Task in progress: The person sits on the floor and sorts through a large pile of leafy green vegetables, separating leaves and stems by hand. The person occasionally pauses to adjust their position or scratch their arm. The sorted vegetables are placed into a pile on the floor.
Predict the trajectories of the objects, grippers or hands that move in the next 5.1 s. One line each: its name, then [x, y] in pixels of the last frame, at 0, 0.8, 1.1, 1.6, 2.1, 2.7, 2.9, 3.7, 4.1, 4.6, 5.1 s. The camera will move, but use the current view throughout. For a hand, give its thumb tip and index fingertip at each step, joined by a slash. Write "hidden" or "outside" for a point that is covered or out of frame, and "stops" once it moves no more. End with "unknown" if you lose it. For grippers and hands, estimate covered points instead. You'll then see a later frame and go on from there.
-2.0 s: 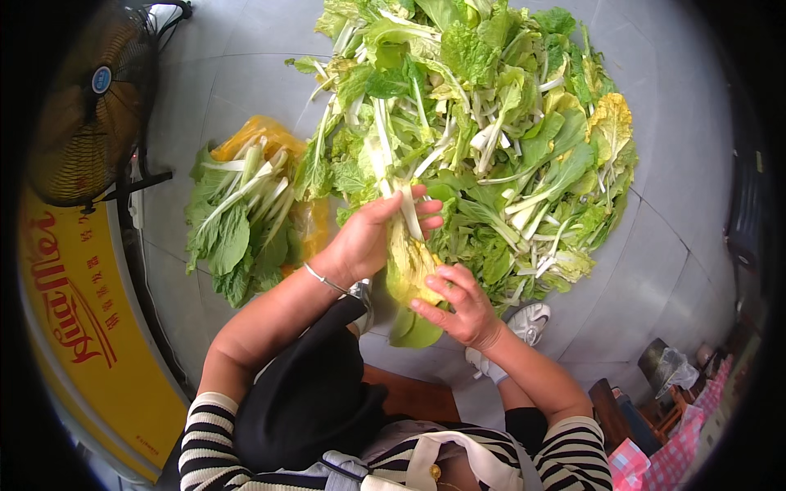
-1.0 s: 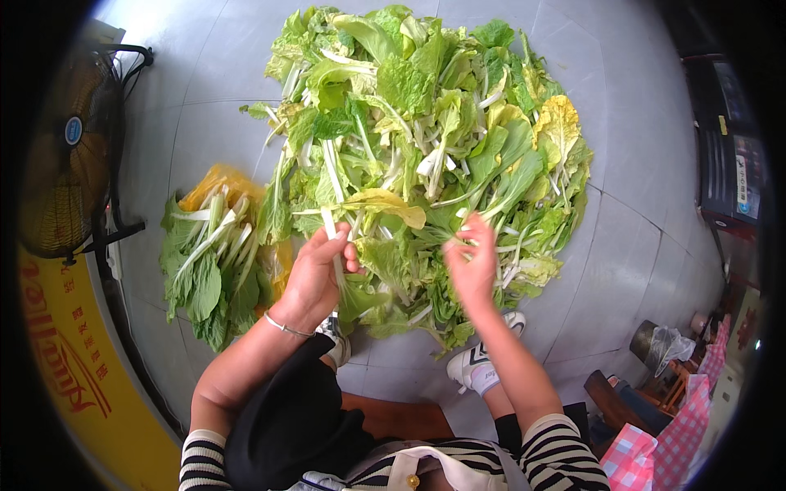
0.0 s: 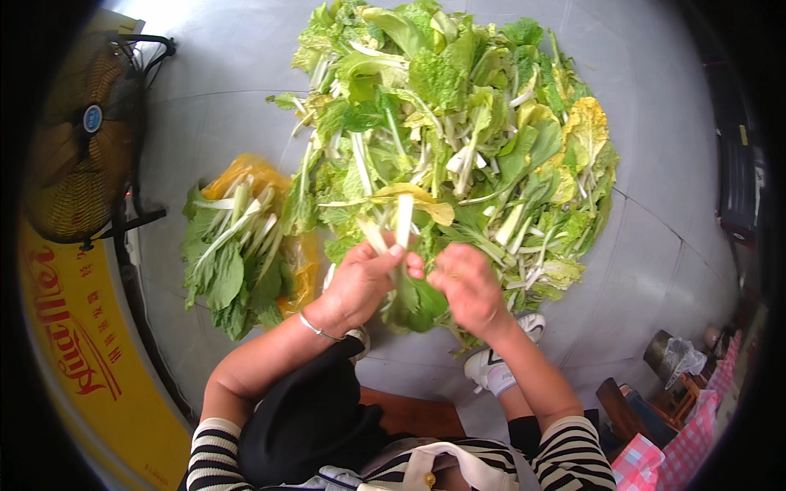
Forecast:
pale green leaf with white stem: [383, 264] [384, 258] [384, 252] [200, 227] [200, 260] stops
green leaf with white stem: [415, 292] [409, 300] [413, 299] [227, 222] [240, 234] hidden hidden hidden hidden hidden hidden
smooth light green leaf: hidden [560, 168] [496, 282] hidden hidden hidden hidden hidden hidden hidden hidden
clump of yellow-green leaves: hidden hidden hidden hidden [516, 162] [445, 148] [448, 132] stops
large handful of green and yellow leaves: hidden hidden hidden hidden hidden [573, 152] [573, 152] [609, 139] [434, 159] stops
long green leaf: hidden hidden hidden hidden hidden hidden hidden hidden [556, 107] [532, 118] [536, 72]
left hand: [398, 245]/[411, 238] [404, 251]/[409, 248] [399, 243]/[412, 245] [269, 217]/[259, 186] [253, 241]/[229, 209] [312, 256]/[290, 218] [318, 260]/[296, 216] [333, 258]/[309, 216] [334, 266]/[318, 223] [341, 267]/[336, 233] [328, 271]/[324, 242]
right hand: [446, 280]/[435, 272] [533, 196]/[534, 198] [488, 231]/[493, 219] [441, 260]/[431, 247] [498, 177]/[524, 174] [443, 215]/[447, 180] [513, 154]/[545, 115] [584, 191]/[584, 179] [563, 196]/[579, 181] [481, 160]/[480, 157] [565, 165]/[595, 131]

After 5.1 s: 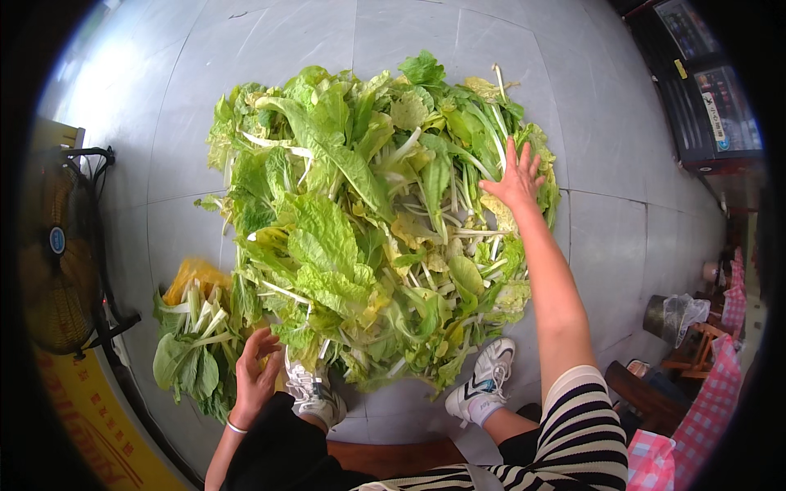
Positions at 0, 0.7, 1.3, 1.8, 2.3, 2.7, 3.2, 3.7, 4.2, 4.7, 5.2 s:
handful of dark green leaves: [479, 141] [434, 178] [342, 225] [342, 225] hidden hidden hidden hidden hidden hidden hidden
ragged leaf with long curved stem: hidden hidden hidden [431, 204] [325, 323] [301, 320] [316, 313] stops
crinkled dark green leaf with long stem: hidden hidden hidden hidden hidden [380, 253] [412, 168] [255, 397] [237, 404] [225, 402] [246, 401]
broad green leaf with pale stem: hidden hidden hidden hidden hidden hidden [306, 300] [306, 300] [306, 300] [306, 300] [294, 263]
left hand: [277, 355]/[267, 330] [286, 358]/[276, 331] [289, 365]/[281, 339] [280, 349]/[282, 332] [289, 297]/[332, 296] [271, 294]/[286, 286] [328, 335]/[339, 322] [268, 302]/[297, 294] [295, 336]/[308, 367] [182, 285]/[214, 291] [241, 308]/[267, 319]
right hand: [490, 186]/[512, 139] [442, 291]/[454, 260] [463, 238]/[471, 221] [425, 273]/[427, 255] [332, 365]/[317, 363] [362, 331]/[336, 326] [429, 231]/[435, 218] [291, 369]/[268, 359] [325, 328]/[305, 321] [370, 257]/[368, 239] [391, 299]/[387, 283]

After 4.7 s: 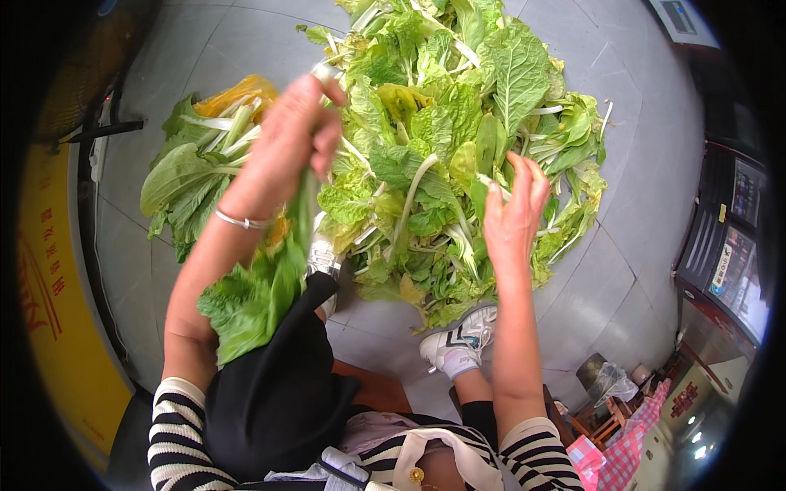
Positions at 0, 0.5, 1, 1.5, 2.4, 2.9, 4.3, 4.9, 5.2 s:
crinkled dark green leaf with long stem: [280, 252] [334, 258] [347, 235] [353, 164] [355, 175] [397, 216] [407, 223] [405, 239] [410, 238]
broad green leaf with pale stem: [411, 178] [452, 135] [380, 271] hidden hidden hidden hidden hidden hidden
round green leaf with wide stem: hidden hidden [495, 202] [495, 202] [358, 235] [368, 266] [367, 272] stops
white stalk with yellowish leaf: hidden hidden hidden [512, 251] [467, 245] [511, 201] [516, 174] hidden hidden
handful of smooth green leaves: hidden hidden hidden [592, 146] [592, 146] [592, 146] [558, 138] [523, 138] [531, 116]
left hand: [311, 76]/[341, 106] [381, 142]/[394, 171] [409, 140]/[422, 149] [377, 163]/[383, 154] [353, 124]/[379, 140] [415, 197]/[387, 208] [411, 224]/[398, 211] [407, 231]/[403, 211] [419, 241]/[411, 218]
right hand: [500, 174]/[510, 158] [493, 219]/[503, 203] [436, 214]/[432, 196] [495, 248]/[510, 235] [451, 261]/[466, 241] [514, 248]/[508, 234] [532, 156]/[539, 165] [426, 294]/[428, 266] [527, 213]/[527, 207]

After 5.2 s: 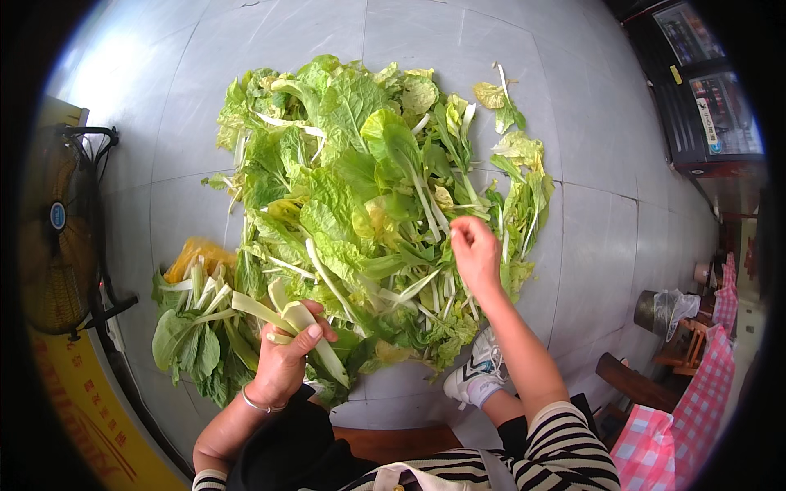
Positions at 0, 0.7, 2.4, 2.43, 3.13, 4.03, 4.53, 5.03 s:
crinkled dark green leaf with long stem: [298, 334] [298, 337] [306, 340] [307, 339] [319, 323] [316, 322] [306, 320] [305, 317]
green leaf with slender stem: [403, 153] [414, 160] [349, 384] [349, 384] hidden hidden hidden hidden
broad smooth green leaf: hidden hidden [500, 152] [505, 151] [347, 379] [326, 375] [323, 368] [317, 364]
green leaf with thick white stalk: hidden hidden hidden hidden hidden hidden [443, 220] [331, 306]
left hand: [321, 327]/[318, 309] [320, 328]/[320, 313] [307, 320]/[309, 306] [309, 321]/[311, 307] [320, 300]/[333, 295] [326, 314]/[332, 287] [319, 316]/[323, 286] [308, 305]/[341, 286]
right hand: [454, 233]/[452, 227] [439, 214]/[442, 209] [489, 171]/[490, 166] [496, 170]/[495, 164] [372, 351]/[352, 354] [359, 393]/[340, 348] [434, 250]/[440, 234] [348, 360]/[332, 356]

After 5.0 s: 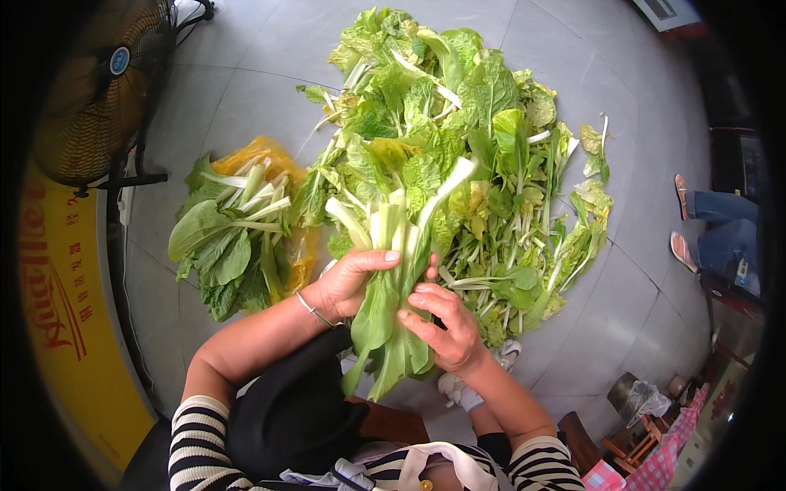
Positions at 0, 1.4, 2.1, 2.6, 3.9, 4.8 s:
crinkled dark green leaf with long stem: [383, 264] [447, 264] outside outside [590, 396] [573, 461]
green leaf with thick white stalk: [418, 264] [480, 253] [568, 483] [595, 451] hidden hidden
left hand: [400, 254]/[428, 248] [436, 289]/[438, 251] outside/[611, 468] [576, 472]/[609, 440] [594, 384]/[607, 362] [589, 450]/[619, 425]
right hand: [408, 323]/[401, 314] [482, 261]/[481, 245] [597, 472]/[615, 467] [616, 450]/[620, 441] [696, 380]/[683, 392] [647, 336]/[643, 332]

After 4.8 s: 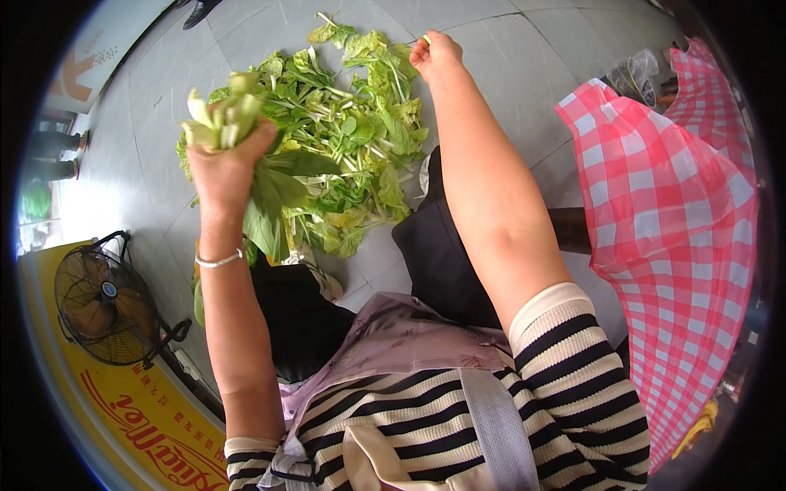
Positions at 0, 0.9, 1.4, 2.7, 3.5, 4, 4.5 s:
crinkled dark green leaf with long stem: [239, 141] [177, 336] [231, 278] [207, 290] stops
left hand: [269, 123]/[253, 104] [171, 295]/[156, 296] [243, 283]/[210, 278] [503, 289]/[526, 262] [439, 260]/[439, 251] [375, 222]/[360, 221] [320, 195]/[312, 198]
right hand: [430, 32]/[425, 36] [474, 36]/[474, 41] [460, 27]/[460, 29] [467, 48]/[465, 51] [471, 50]/[470, 54] [475, 52]/[474, 54] [476, 53]/[477, 56]

